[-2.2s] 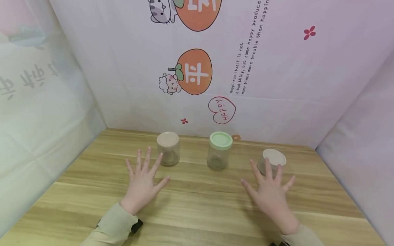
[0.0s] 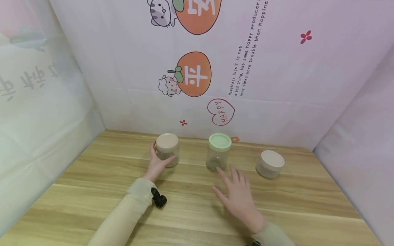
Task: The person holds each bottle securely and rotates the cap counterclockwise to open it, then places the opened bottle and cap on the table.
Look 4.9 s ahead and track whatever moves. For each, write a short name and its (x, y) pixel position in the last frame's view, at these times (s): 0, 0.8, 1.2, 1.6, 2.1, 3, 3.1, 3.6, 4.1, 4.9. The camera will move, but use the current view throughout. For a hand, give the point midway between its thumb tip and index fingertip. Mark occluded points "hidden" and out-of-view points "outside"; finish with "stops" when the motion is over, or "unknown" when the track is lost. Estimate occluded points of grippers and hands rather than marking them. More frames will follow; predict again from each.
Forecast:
clear plastic jar: (168, 154) (170, 159) (170, 163) (172, 167) (177, 173) (194, 178) (194, 177) (194, 179) stops
beige screw lid: (167, 142) (169, 146) (169, 150) (171, 154) (180, 163) (205, 175) stops
left hand: (169, 148) (172, 151) (172, 155) (173, 160) (181, 167) (204, 177) (205, 178) (205, 178) (203, 180) (201, 181)
right hand: (219, 178) (205, 173) (203, 172) (201, 171) (202, 170) (207, 171) (207, 171) (202, 172) (200, 172) (200, 175)

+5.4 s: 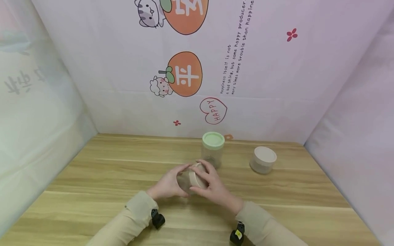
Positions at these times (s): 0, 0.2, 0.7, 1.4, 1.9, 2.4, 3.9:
right hand: (193, 179) (193, 181) (198, 188) (199, 181) (202, 172) (202, 173) (203, 187)

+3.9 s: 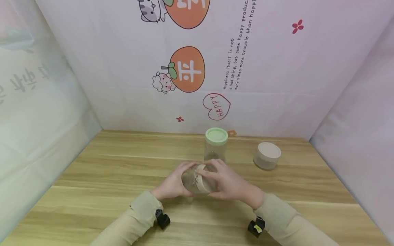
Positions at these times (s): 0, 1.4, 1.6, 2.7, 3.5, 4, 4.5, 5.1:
clear plastic jar: (191, 180) (192, 179) (192, 179) (193, 176) (192, 176) (193, 176) (192, 175) (191, 171)
beige screw lid: (204, 178) (207, 177) (208, 177) (207, 175) (206, 175) (206, 177) (207, 176) (215, 177)
left hand: (200, 180) (201, 179) (201, 180) (202, 178) (200, 178) (201, 178) (199, 177) (193, 173)
right hand: (206, 184) (209, 174) (212, 163) (205, 173) (204, 182) (206, 187) (207, 186) (215, 181)

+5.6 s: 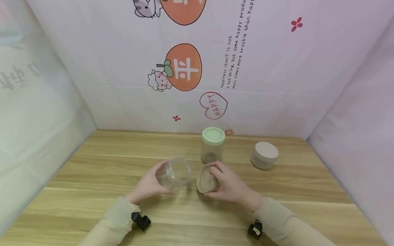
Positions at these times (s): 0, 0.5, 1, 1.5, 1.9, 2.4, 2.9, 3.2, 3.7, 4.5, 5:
clear plastic jar: (174, 174) (142, 172) (129, 169) (121, 171) (116, 168) (113, 167) (119, 164) (125, 164) (138, 161) (152, 161) (160, 157)
beige screw lid: (207, 179) (199, 185) (187, 188) (173, 191) (169, 189) (164, 188) stops
left hand: (177, 176) (147, 175) (132, 172) (125, 172) (121, 168) (117, 166) (123, 163) (131, 164) (143, 161) (154, 160) (164, 159)
right hand: (212, 186) (201, 190) (188, 190) (176, 194) (171, 192) (164, 193) (163, 194) (174, 189) (201, 182) (224, 175) (228, 177)

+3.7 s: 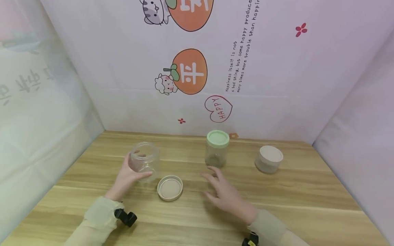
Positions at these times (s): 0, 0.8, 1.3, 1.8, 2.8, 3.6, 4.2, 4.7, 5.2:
clear plastic jar: (145, 161) (157, 161) (166, 159) (171, 155) (179, 152) stops
left hand: (149, 161) (159, 161) (169, 161) (175, 156) (182, 153) (181, 151) (176, 144) (172, 149) (172, 157)
right hand: (206, 183) (228, 178) (232, 179) (233, 181) (229, 185) (229, 181) (229, 175) (229, 161) (227, 152)

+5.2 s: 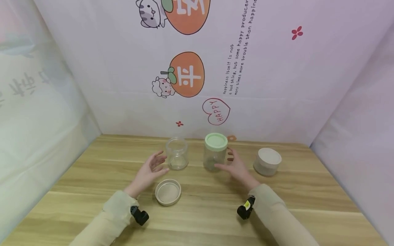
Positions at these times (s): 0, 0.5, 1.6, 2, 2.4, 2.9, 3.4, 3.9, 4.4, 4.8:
clear jar with green lid: (215, 152) (215, 152) (207, 153) (200, 161) (200, 169) (206, 181) (208, 184) (209, 181) (211, 179) (212, 178)
left hand: (170, 160) (163, 167) (161, 173) (165, 168) (174, 167) (184, 169) (203, 181) (213, 181) (217, 176) (217, 173)
right hand: (225, 155) (220, 153) (210, 157) (205, 165) (206, 172) (214, 184) (216, 186) (216, 185) stops

